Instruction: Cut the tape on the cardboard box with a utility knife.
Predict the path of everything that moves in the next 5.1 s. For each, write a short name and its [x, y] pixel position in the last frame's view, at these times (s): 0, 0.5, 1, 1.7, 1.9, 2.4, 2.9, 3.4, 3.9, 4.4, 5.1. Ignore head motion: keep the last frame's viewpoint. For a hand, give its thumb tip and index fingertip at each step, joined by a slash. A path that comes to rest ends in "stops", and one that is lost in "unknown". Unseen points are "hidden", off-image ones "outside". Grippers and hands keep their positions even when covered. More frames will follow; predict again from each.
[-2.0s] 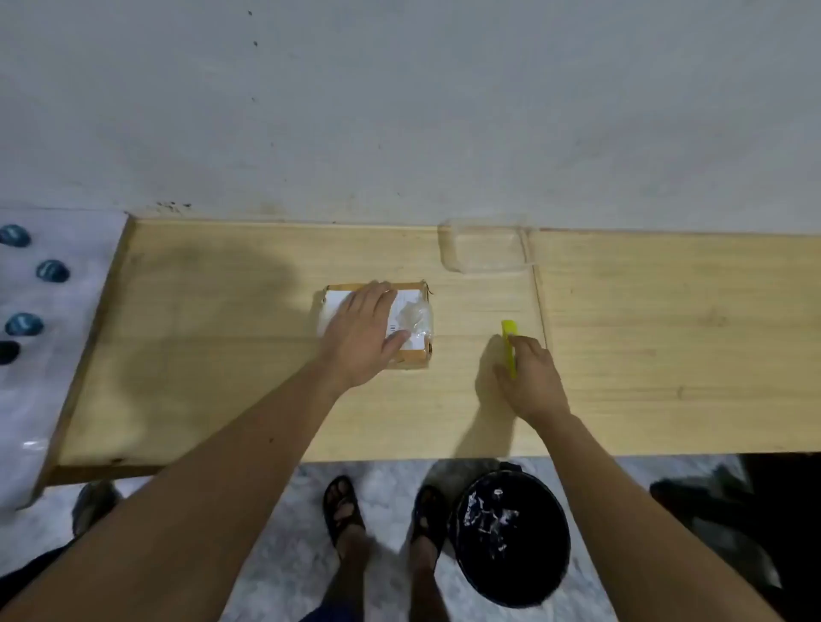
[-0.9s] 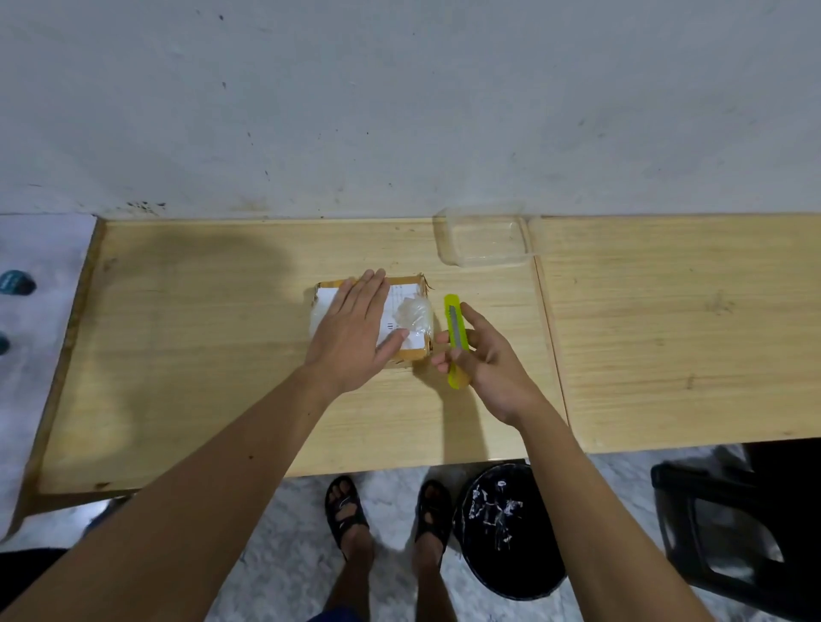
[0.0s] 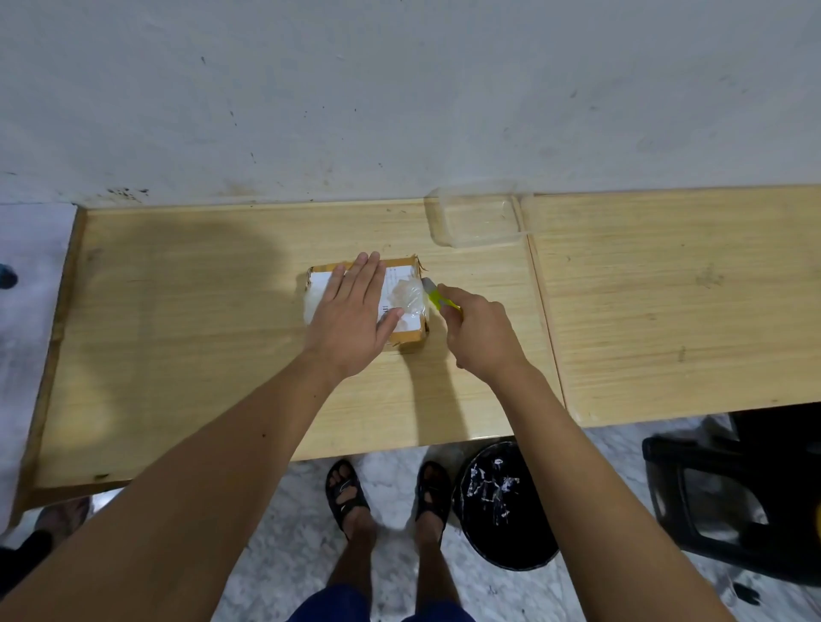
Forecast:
cardboard box with white label: [366, 304] [366, 304] [368, 303] [409, 315] [426, 315] [427, 317] [432, 316] [432, 310] [458, 291] [459, 295] [446, 304]
yellow utility knife: [445, 307] [450, 326] [462, 342] [487, 352] [492, 354] [484, 358] [486, 350] [481, 381] [528, 371] [539, 383] [523, 354]
left hand: [395, 307]/[376, 264] [395, 304]/[375, 264] [396, 301]/[376, 263] [426, 300]/[388, 281] [434, 297]/[397, 272] [432, 341]/[429, 287] [442, 335]/[434, 283] [446, 325]/[433, 277] [470, 314]/[476, 269] [491, 318]/[502, 274] [488, 309]/[472, 272]
right hand: [449, 304]/[435, 285] [453, 324]/[435, 308] [466, 342]/[455, 320] [491, 351]/[490, 328] [495, 353]/[495, 331] [490, 357]/[487, 335] [489, 348]/[487, 326] [482, 379]/[480, 354] [533, 372]/[534, 349] [543, 384]/[543, 362] [526, 356]/[527, 330]

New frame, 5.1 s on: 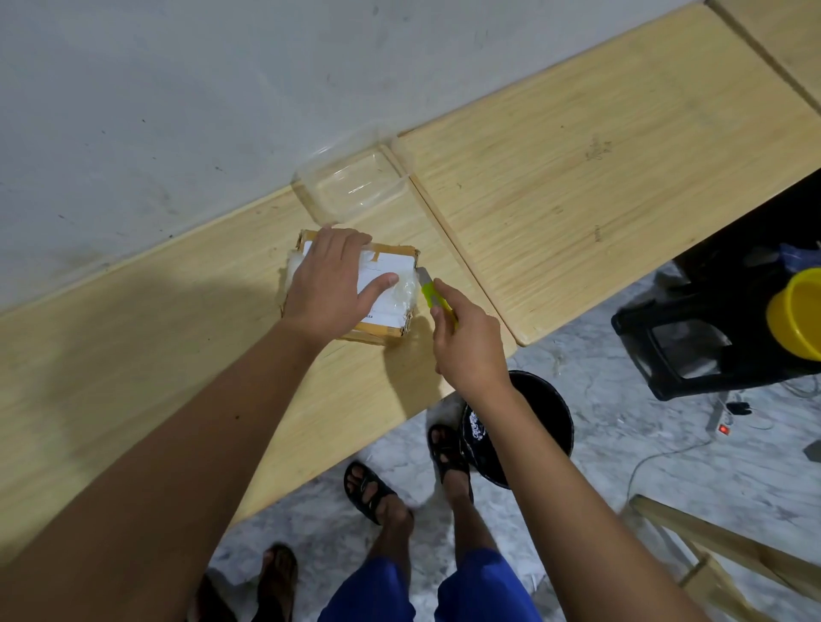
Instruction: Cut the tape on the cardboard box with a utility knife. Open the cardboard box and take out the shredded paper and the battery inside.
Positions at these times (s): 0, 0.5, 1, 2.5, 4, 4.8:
cardboard box with white label: [351, 285] [353, 287] [351, 287] [352, 284] [256, 301] [189, 319]
yellow utility knife: [439, 304] [438, 319] [460, 320] [477, 198] [480, 207] [480, 207]
left hand: [390, 273]/[361, 242] [391, 273]/[361, 244] [391, 272]/[362, 243] [390, 269]/[359, 239] [252, 301]/[195, 312] [157, 330]/[126, 330]
right hand: [441, 304]/[433, 278] [441, 322]/[432, 294] [462, 318]/[457, 314] [474, 199]/[484, 192] [295, 321]/[317, 317] [231, 304]/[260, 279]

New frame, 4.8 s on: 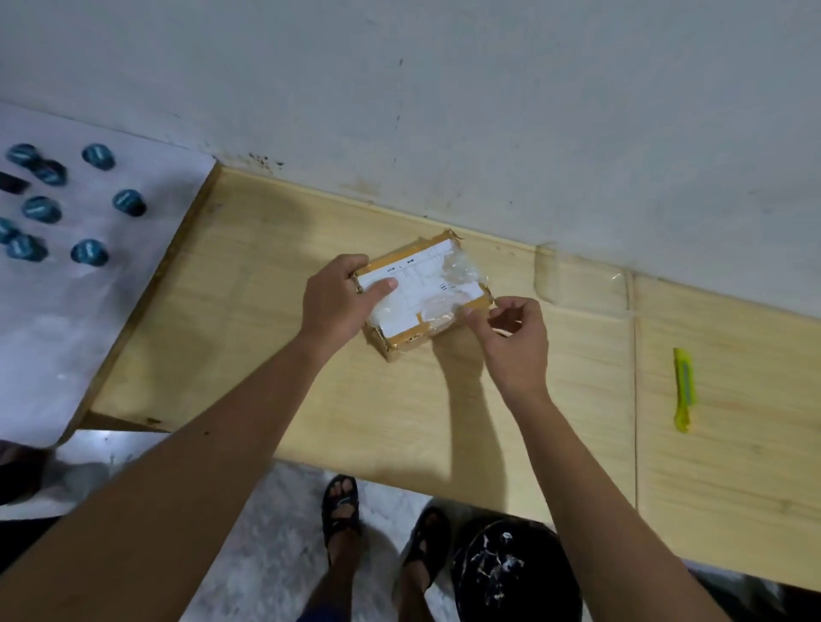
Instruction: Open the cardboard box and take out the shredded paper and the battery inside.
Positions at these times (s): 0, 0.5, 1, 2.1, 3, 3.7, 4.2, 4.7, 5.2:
cardboard box with white label: [419, 292] [416, 288] [428, 291] [438, 297] stops
large clump of shredded white paper: hidden hidden hidden [433, 300] [421, 300] [410, 302] [416, 283] [528, 298] [529, 368]
left hand: [393, 281]/[368, 262] [414, 356]/[363, 276] [401, 352]/[377, 257] [396, 347]/[389, 263] [399, 350]/[387, 270] [396, 350]/[386, 272] [396, 342]/[388, 268] [397, 338]/[387, 262] [394, 339]/[388, 256]
right hand: [464, 309]/[494, 307] [434, 281]/[451, 232] [453, 337]/[468, 262] [490, 223]/[509, 210] [414, 327]/[422, 268] [429, 319]/[420, 291] [421, 317]/[425, 264] [523, 333]/[521, 279] [526, 396]/[525, 344]

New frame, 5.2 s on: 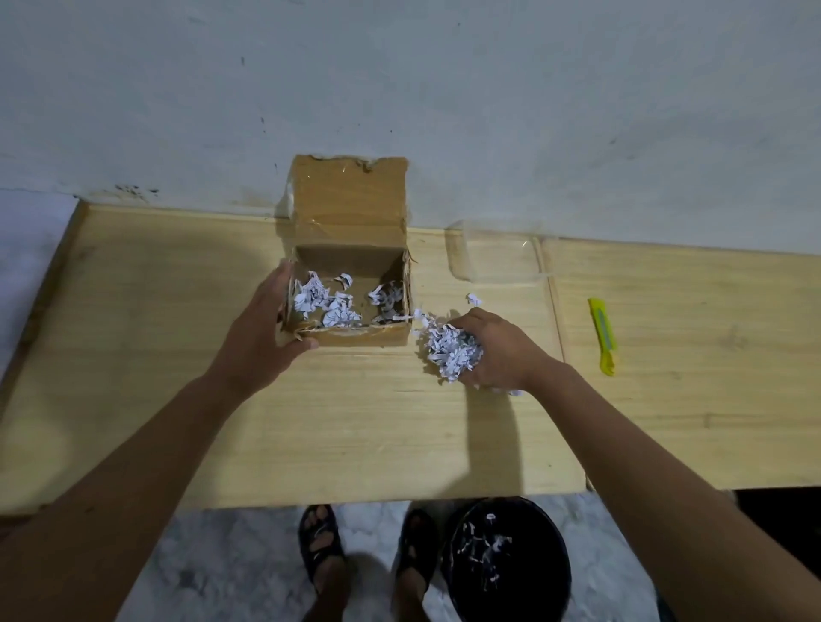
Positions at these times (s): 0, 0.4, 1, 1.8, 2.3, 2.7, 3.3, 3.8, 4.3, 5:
large clump of shredded white paper: [454, 349] [450, 350] [421, 331] stops
left hand: [315, 351]/[288, 266] [319, 353]/[289, 262] [336, 350]/[293, 259] [321, 335]/[290, 273] stops
right hand: [459, 377]/[449, 326] [450, 375]/[452, 322] [388, 305]/[394, 279] [321, 313]/[331, 285] [317, 313]/[306, 286] [322, 301]/[325, 284] [315, 318]/[317, 311] [313, 316]/[319, 299] [315, 313]/[330, 292] [304, 290]/[305, 304]

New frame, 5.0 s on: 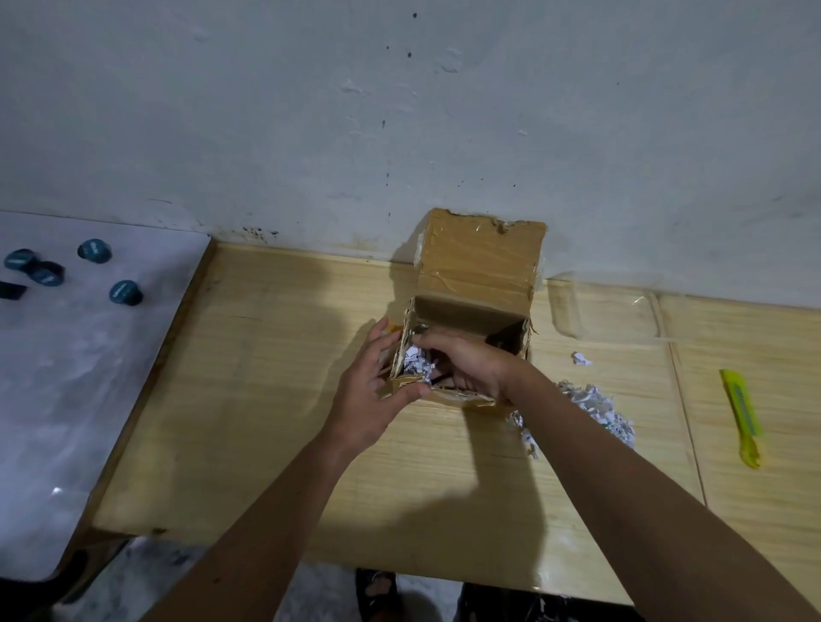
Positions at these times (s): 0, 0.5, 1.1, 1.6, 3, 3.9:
large clump of shredded white paper: [584, 414] [584, 414] [584, 414] [584, 414] [706, 474] [686, 459]
small clump of shredded white paper: [418, 362] [418, 362] [416, 364] [422, 363] [616, 403] hidden
left hand: [430, 388]/[404, 327] [432, 392]/[407, 330] [430, 390]/[405, 329] [428, 389]/[405, 329] [610, 412]/[616, 360] [598, 454]/[587, 386]
right hand: [409, 340]/[407, 354] [416, 368]/[414, 353] [418, 381]/[411, 375] [419, 368]/[412, 364] [616, 415]/[607, 400] [634, 437]/[626, 401]

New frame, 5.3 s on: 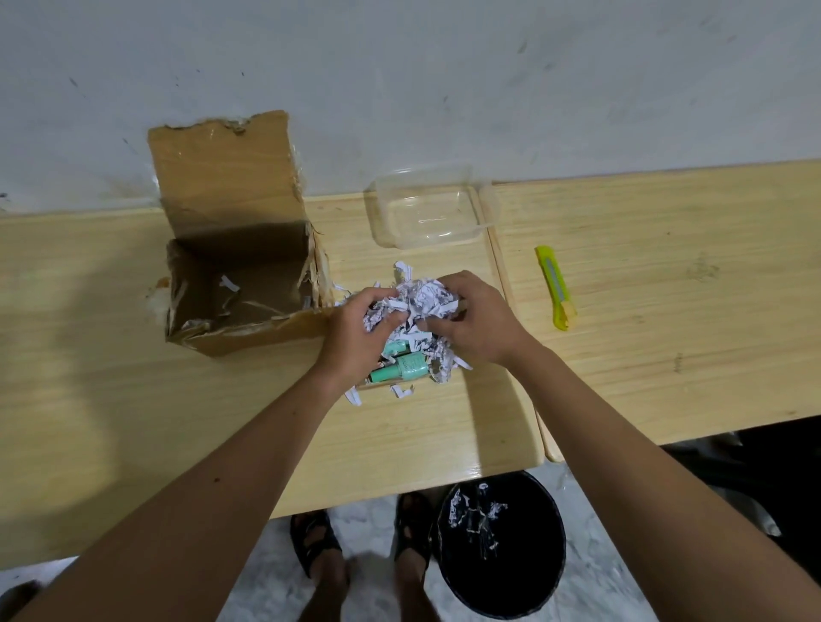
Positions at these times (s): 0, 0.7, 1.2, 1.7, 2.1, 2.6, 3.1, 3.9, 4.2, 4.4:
green battery pack on cardboard: [400, 369] [403, 371] [406, 377] [452, 328] [483, 261] [478, 267] stops
left hand: [402, 313]/[396, 296] [402, 311]/[395, 297] [402, 314]/[398, 298] [399, 321]/[397, 300] [394, 319]/[391, 302] [404, 320]/[399, 301] [404, 317]/[398, 300] [413, 333]/[397, 303] [405, 319]/[391, 300] [403, 316]/[392, 300]
right hand: [422, 324]/[427, 291] [414, 382]/[411, 351] [418, 388]/[414, 356] [475, 346]/[470, 311] [499, 281]/[501, 257] [500, 282]/[504, 246] [491, 306]/[488, 295] [453, 319]/[439, 309] [444, 334]/[432, 323] [426, 361]/[408, 347]

